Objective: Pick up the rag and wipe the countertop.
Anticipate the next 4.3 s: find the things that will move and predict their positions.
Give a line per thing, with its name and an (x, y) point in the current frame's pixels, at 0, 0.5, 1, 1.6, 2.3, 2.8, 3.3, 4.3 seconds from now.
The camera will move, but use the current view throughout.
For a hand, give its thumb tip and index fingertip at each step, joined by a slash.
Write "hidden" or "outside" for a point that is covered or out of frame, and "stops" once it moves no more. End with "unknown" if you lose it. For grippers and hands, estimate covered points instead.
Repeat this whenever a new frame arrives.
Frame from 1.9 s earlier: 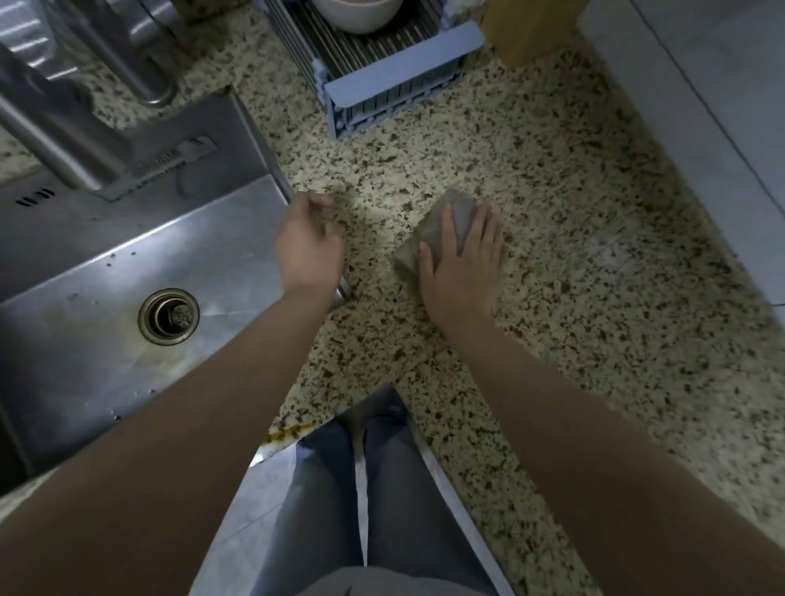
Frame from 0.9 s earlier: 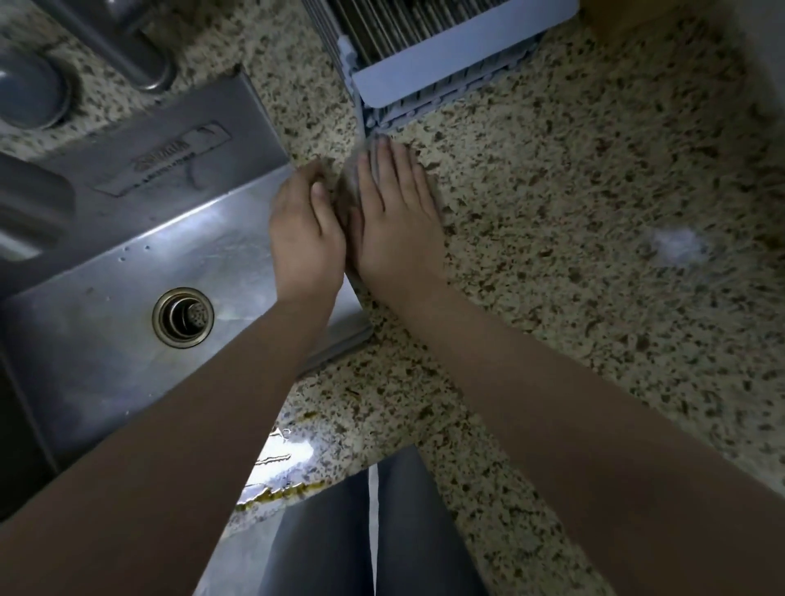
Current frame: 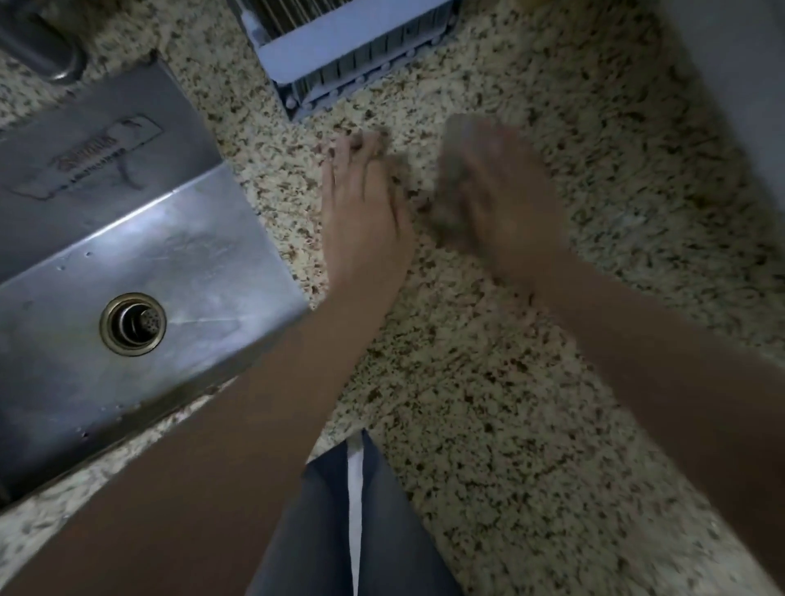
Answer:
gray rag: (464, 178) (541, 174) (465, 264) (461, 259) (489, 385) (386, 433) (127, 564) (141, 375)
left hand: (387, 185)/(385, 152) (393, 190)/(392, 166) (385, 198)/(392, 170) (309, 273)/(330, 230) (308, 393)/(359, 350) (198, 487)/(226, 454) outside/(45, 528) (65, 349)/(99, 334)
right hand: (458, 190)/(471, 140) (537, 176)/(537, 127) (469, 263)/(465, 212) (466, 248)/(482, 195) (506, 390)/(538, 360) (415, 454)/(410, 411) (211, 526)/(103, 488) (83, 296)/(167, 272)

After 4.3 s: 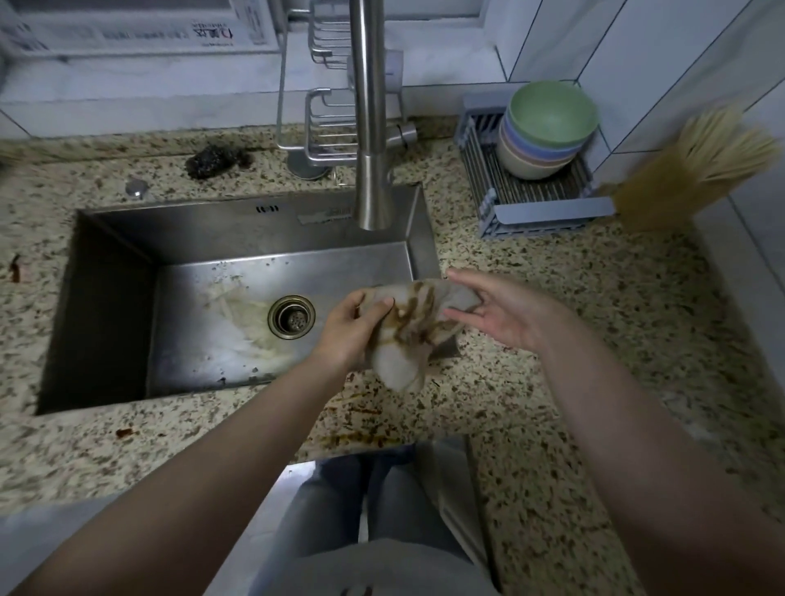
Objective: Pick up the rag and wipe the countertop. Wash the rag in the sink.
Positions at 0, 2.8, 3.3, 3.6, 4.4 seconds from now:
gray rag: (411, 326) hidden (375, 274) (374, 282) (364, 291)

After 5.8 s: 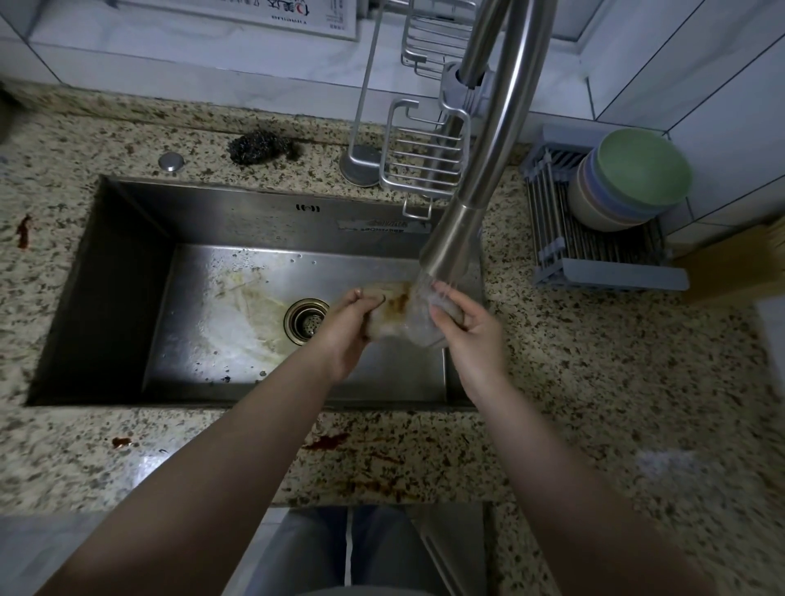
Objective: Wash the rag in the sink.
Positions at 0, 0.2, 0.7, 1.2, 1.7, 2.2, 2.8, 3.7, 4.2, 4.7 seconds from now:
left hand: (382, 297)/(388, 294) (389, 297)/(364, 289) (389, 301)/(381, 301) (360, 300)/(373, 300) (384, 299)/(411, 305) (358, 279)/(412, 297) (320, 281)/(352, 290) (391, 316)/(397, 310) (381, 284)/(381, 288) (397, 303)/(388, 301)
right hand: (429, 311)/(436, 285) (431, 314)/(442, 284) (428, 297)/(437, 313) (415, 278)/(419, 274) (420, 262)/(398, 277) (387, 291)/(396, 278) (396, 270)/(396, 281) (385, 324)/(382, 306) (426, 298)/(416, 303) (409, 309)/(424, 287)

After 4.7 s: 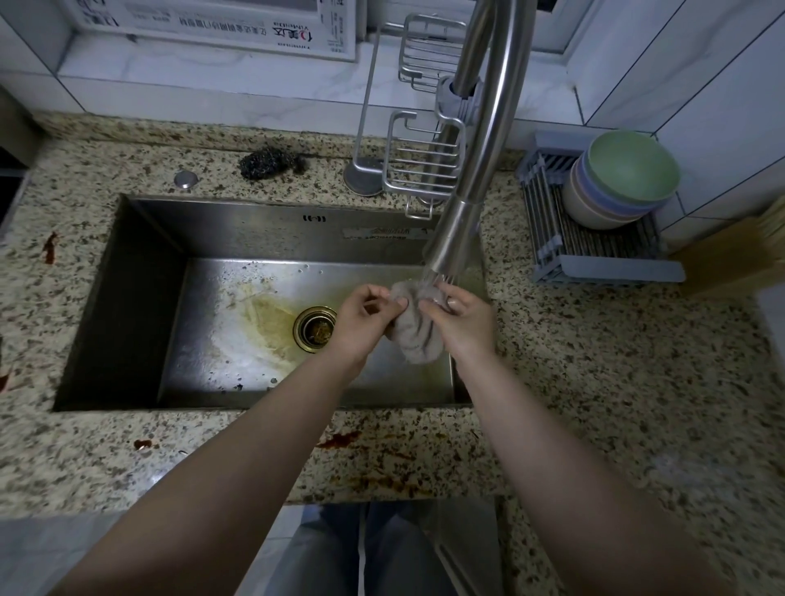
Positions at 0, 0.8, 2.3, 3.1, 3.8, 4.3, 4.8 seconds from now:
gray rag: (417, 322) (405, 318) (400, 314) (383, 313) (388, 299) (383, 303) (409, 293)
left hand: (402, 301)/(394, 299) (393, 276)/(391, 282) (401, 290)/(399, 301) (401, 276)/(396, 286) (364, 258)/(355, 268) (358, 272)/(341, 282) (352, 257)/(336, 279)
right hand: (414, 307)/(428, 286) (419, 293)/(421, 305) (437, 287)/(424, 291) (398, 311)/(404, 300) (441, 287)/(442, 302) (447, 306)/(457, 303) (470, 249)/(457, 278)

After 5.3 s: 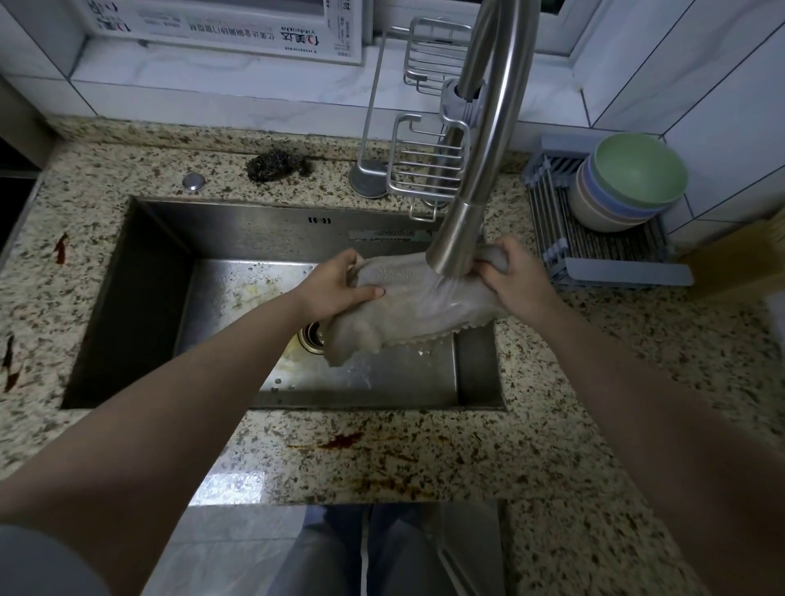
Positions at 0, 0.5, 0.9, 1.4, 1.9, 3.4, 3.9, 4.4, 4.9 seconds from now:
gray rag: (411, 301) (423, 296) (428, 302) (389, 296) (391, 329) (398, 314) (397, 301) (377, 314) (362, 310)
left hand: (383, 291)/(365, 279) (379, 289)/(384, 293) (392, 282)/(398, 289) (333, 261)/(344, 270) (383, 294)/(407, 309) (389, 297)/(402, 284) (396, 294)/(392, 284) (375, 288)/(391, 288) (321, 262)/(376, 287)
right hand: (474, 263)/(486, 259) (477, 250)/(485, 248) (508, 228)/(494, 235) (445, 261)/(429, 268) (390, 321)/(386, 308) (462, 278)/(456, 274) (400, 286)/(390, 288) (377, 273)/(375, 263) (366, 280)/(361, 265)

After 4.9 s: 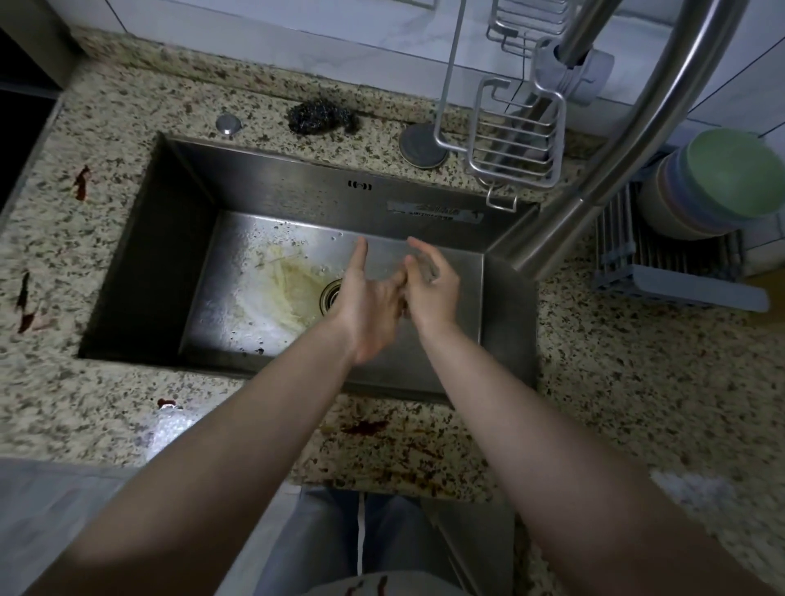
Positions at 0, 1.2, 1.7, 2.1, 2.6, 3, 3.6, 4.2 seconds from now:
gray rag: (404, 295) (393, 293) (388, 288) (383, 281) (376, 271) (384, 320) (405, 350) (393, 337)
left hand: (369, 238)/(421, 271) (391, 268)/(393, 290) (320, 240)/(320, 232) (271, 253)/(294, 245) (359, 273)/(363, 276) (367, 302)/(365, 309) (352, 298)/(356, 308) (383, 283)/(378, 298)
right hand: (411, 262)/(407, 244) (393, 248)/(361, 272) (378, 244)/(368, 248) (378, 229)/(365, 247) (401, 235)/(356, 238) (378, 287)/(371, 272) (441, 329)/(442, 316) (430, 335)/(430, 304)

